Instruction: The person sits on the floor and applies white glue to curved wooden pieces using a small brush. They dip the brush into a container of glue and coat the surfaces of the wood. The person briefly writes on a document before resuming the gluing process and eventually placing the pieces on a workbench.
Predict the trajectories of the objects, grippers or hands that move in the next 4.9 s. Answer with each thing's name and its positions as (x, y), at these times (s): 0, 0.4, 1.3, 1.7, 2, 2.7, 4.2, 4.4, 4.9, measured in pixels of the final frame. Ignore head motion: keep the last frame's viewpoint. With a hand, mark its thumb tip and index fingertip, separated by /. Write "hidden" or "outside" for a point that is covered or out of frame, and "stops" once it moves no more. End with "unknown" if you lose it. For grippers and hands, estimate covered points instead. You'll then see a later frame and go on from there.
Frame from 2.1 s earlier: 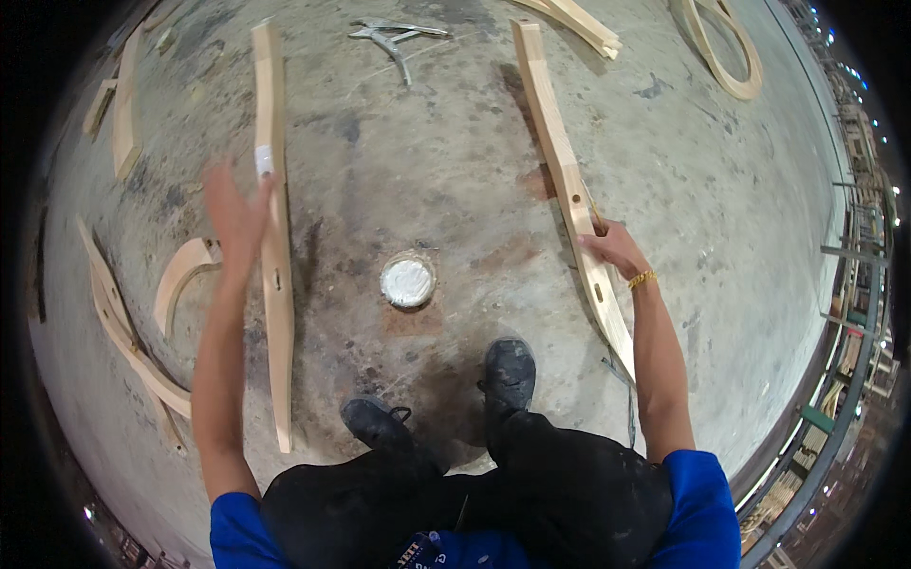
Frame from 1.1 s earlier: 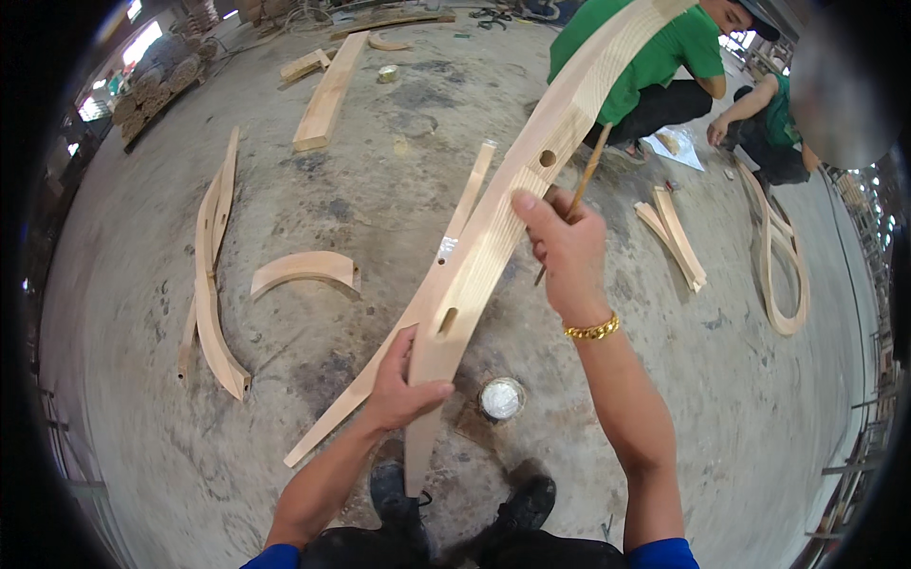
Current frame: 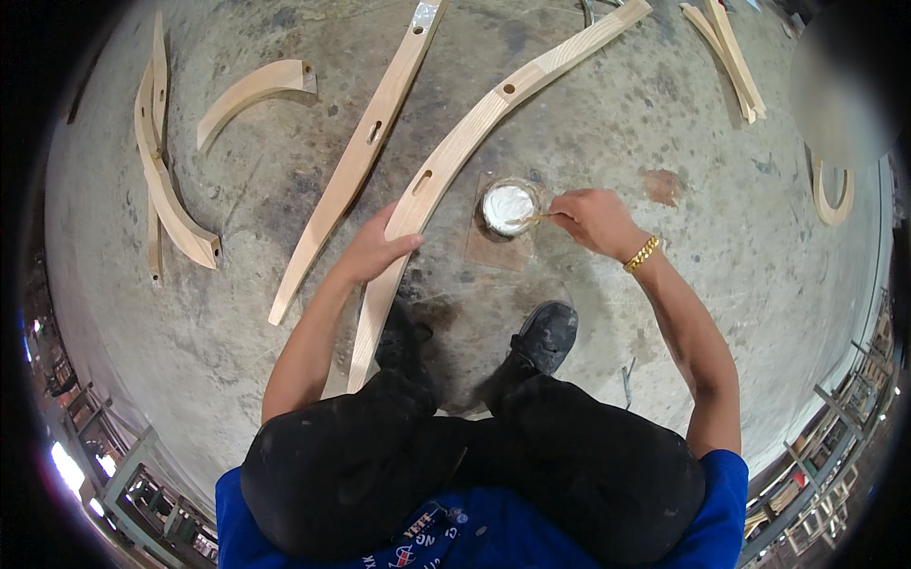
long curved wooden chair leg: (460, 138) (443, 140) (475, 152) (476, 154) (477, 155) (473, 156) hidden (471, 151) (473, 156)
small wooden-handled brush: (558, 212) (557, 206) (592, 268) (588, 281) (584, 277) (563, 315) (550, 312) (562, 308) (588, 132)
left hand: (423, 240)/(409, 199) (433, 232)/(401, 171) (435, 273)/(423, 193) unknown
right hand: (554, 213)/(557, 208) (558, 209)/(559, 204) (586, 271)/(590, 267) (583, 284)/(586, 282) (581, 281)/(582, 278) (554, 311)/(557, 313) (541, 309)/(541, 318) (550, 305)/(553, 308) (593, 134)/(596, 145)

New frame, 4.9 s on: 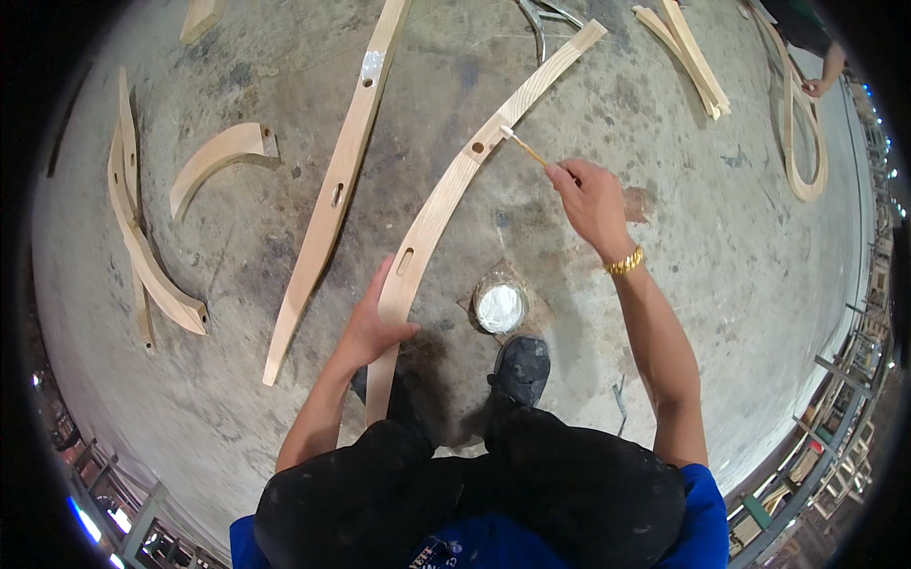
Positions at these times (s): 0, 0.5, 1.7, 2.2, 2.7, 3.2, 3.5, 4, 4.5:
long curved wooden chair leg: (438, 203) (433, 204) hidden (432, 204) (445, 207) (464, 214) (463, 217) (465, 214) (439, 202)
small wooden-handled brush: (549, 166) (536, 163) (531, 171) (526, 185) (554, 165) (551, 172) (551, 172) (558, 173) (562, 165)
right hand: (553, 168)/(559, 177) (528, 164)/(536, 168) (526, 172)/(534, 174) (522, 186)/(531, 187) (562, 173)/(566, 172) (552, 186)/(554, 184) (562, 182)/(561, 180) (567, 181)/(568, 181) (562, 166)/(558, 160)

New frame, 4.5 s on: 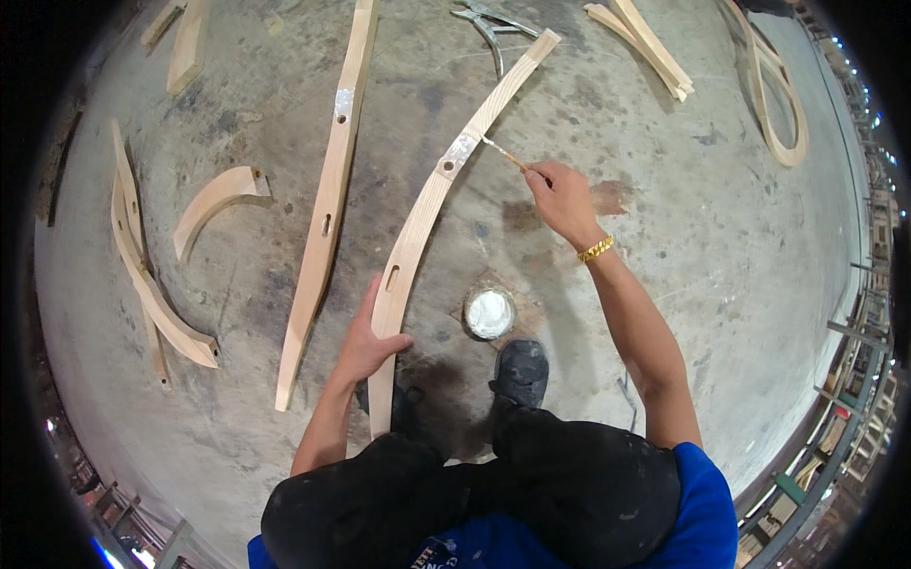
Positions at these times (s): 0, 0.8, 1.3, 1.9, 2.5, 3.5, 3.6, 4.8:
long curved wooden chair leg: (419, 222) (416, 219) (403, 146) (385, 172) stops
small wooden-handled brush: (528, 171) (544, 154) (565, 232) (534, 302) (567, 343) (528, 297) (526, 305) (555, 308)
round glue container on a square base: (490, 313) (490, 313) (490, 313) (491, 312) (486, 316) (369, 314) (357, 317) (176, 344)
left hand: (408, 339)/(379, 273) (404, 336)/(378, 273) (381, 247)/(363, 205) (460, 298)/(472, 284) (523, 302)/(525, 297) (339, 210)/(330, 209) (328, 209)/(321, 204) (171, 267)/(167, 202)
right hand: (527, 172)/(525, 167) (540, 156)/(552, 158) (567, 242)/(565, 236) (543, 313)/(540, 309) (576, 352)/(571, 345) (508, 300)/(496, 293) (507, 306)/(493, 299) (613, 340)/(633, 295)

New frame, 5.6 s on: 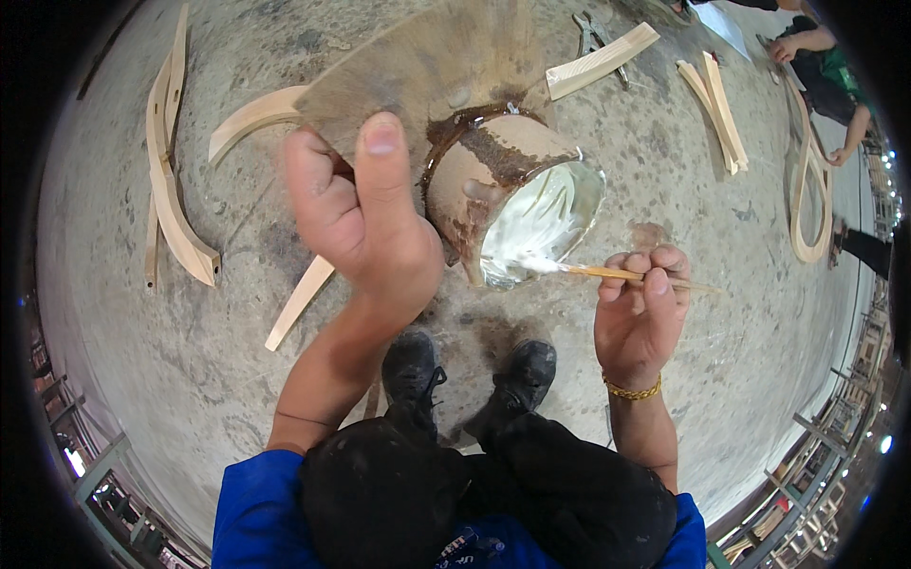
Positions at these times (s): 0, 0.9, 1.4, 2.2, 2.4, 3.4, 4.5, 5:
long curved wooden chair leg: (434, 164) (434, 164) (413, 125) (462, 122) (515, 122) (500, 129) (471, 126) (503, 137)
small wooden-handled brush: (626, 275) (563, 174) (476, 118) (414, 144) (413, 144) (450, 185) (497, 310) (505, 316)
round glue container on a square base: (512, 196) (514, 266) stops
left hand: (379, 125)/(377, 98) (461, 248)/(456, 245) (419, 245)/(397, 211) (409, 243)/(391, 215) (408, 243)/(389, 210) (410, 233)/(393, 201) (378, 253)/(358, 215) (565, 292)/(582, 286)
right hand: (657, 278)/(661, 264) (559, 165)/(562, 165) (455, 131)/(465, 130) (438, 160)/(429, 151) (433, 159)/(422, 147) (439, 194)/(437, 177) (475, 360)/(469, 325) (560, 419)/(539, 406)

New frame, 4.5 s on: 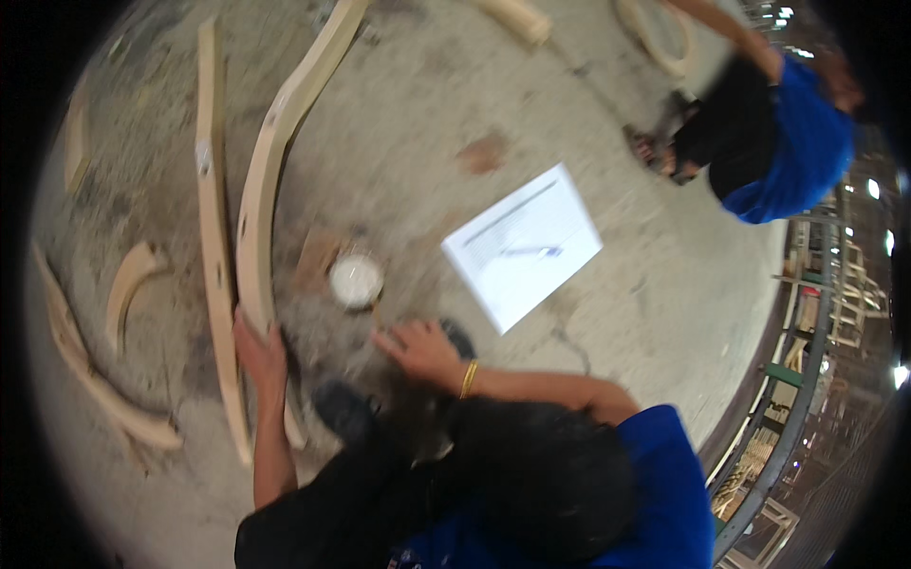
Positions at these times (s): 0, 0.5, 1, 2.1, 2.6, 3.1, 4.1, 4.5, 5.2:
white printed paper sheet: (522, 248) (522, 248) (522, 248) (532, 238) (529, 239) (534, 237) (530, 235) (544, 230) (544, 230)
blue ballpoint pen: (531, 252) (531, 252) (531, 252) (605, 265) (588, 249) (588, 248) (589, 240) (576, 231) (570, 234)
left hand: (267, 337)/(232, 319) (405, 271)/(415, 255) (694, 342)/(766, 300) (515, 277)/(512, 254) (509, 277)/(507, 249) (510, 277)/(507, 243) (526, 261)/(522, 230) stops
right hand: (401, 370)/(374, 345) (505, 378)/(481, 376) (693, 273)/(680, 174) (612, 260)/(617, 239) (586, 257)/(586, 240) (587, 255)/(585, 241) (609, 229)/(585, 221) (545, 223)/(555, 221) (537, 224)/(546, 225)

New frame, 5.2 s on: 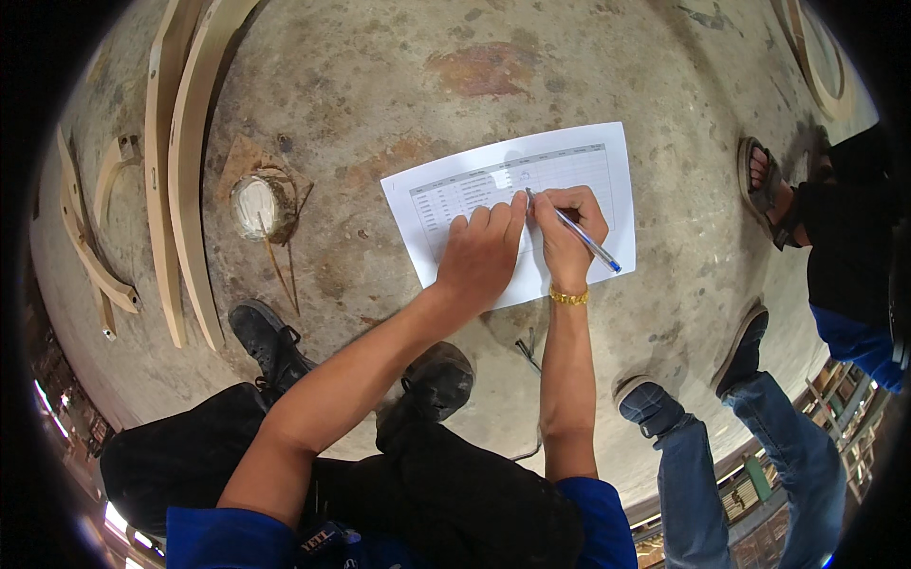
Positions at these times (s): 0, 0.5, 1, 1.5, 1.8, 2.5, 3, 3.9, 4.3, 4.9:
long curved wooden chair leg: (191, 100) (191, 100) (191, 100) (191, 100) (191, 100) (191, 100) (191, 100) (191, 100) (191, 100) (231, 165)
small wooden-handled brush: (276, 265) (276, 265) (276, 265) (276, 265) (276, 265) (276, 265) (276, 265) (276, 265) (276, 265) (286, 234)
blue ballpoint pen: (576, 232) (573, 233) (575, 236) (574, 234) (575, 233) (575, 232) (605, 193) (518, 230) (425, 272) (425, 272)
left hand: (501, 243)/(517, 195) (503, 242)/(518, 195) (503, 242)/(518, 195) (501, 243)/(517, 195) (501, 241)/(517, 194) (492, 245)/(509, 195) (497, 240)/(525, 200) (366, 529)/outside (207, 218)/(180, 188) (242, 332)/(219, 319)
right hand: (537, 196)/(549, 203) (537, 196)/(548, 205) (542, 196)/(551, 206) (542, 197)/(551, 206) (541, 196)/(550, 206) (537, 193)/(547, 203) (581, 208)/(596, 212) (424, 119)/(371, 46) (291, 330)/(246, 295) (297, 252)/(297, 236)

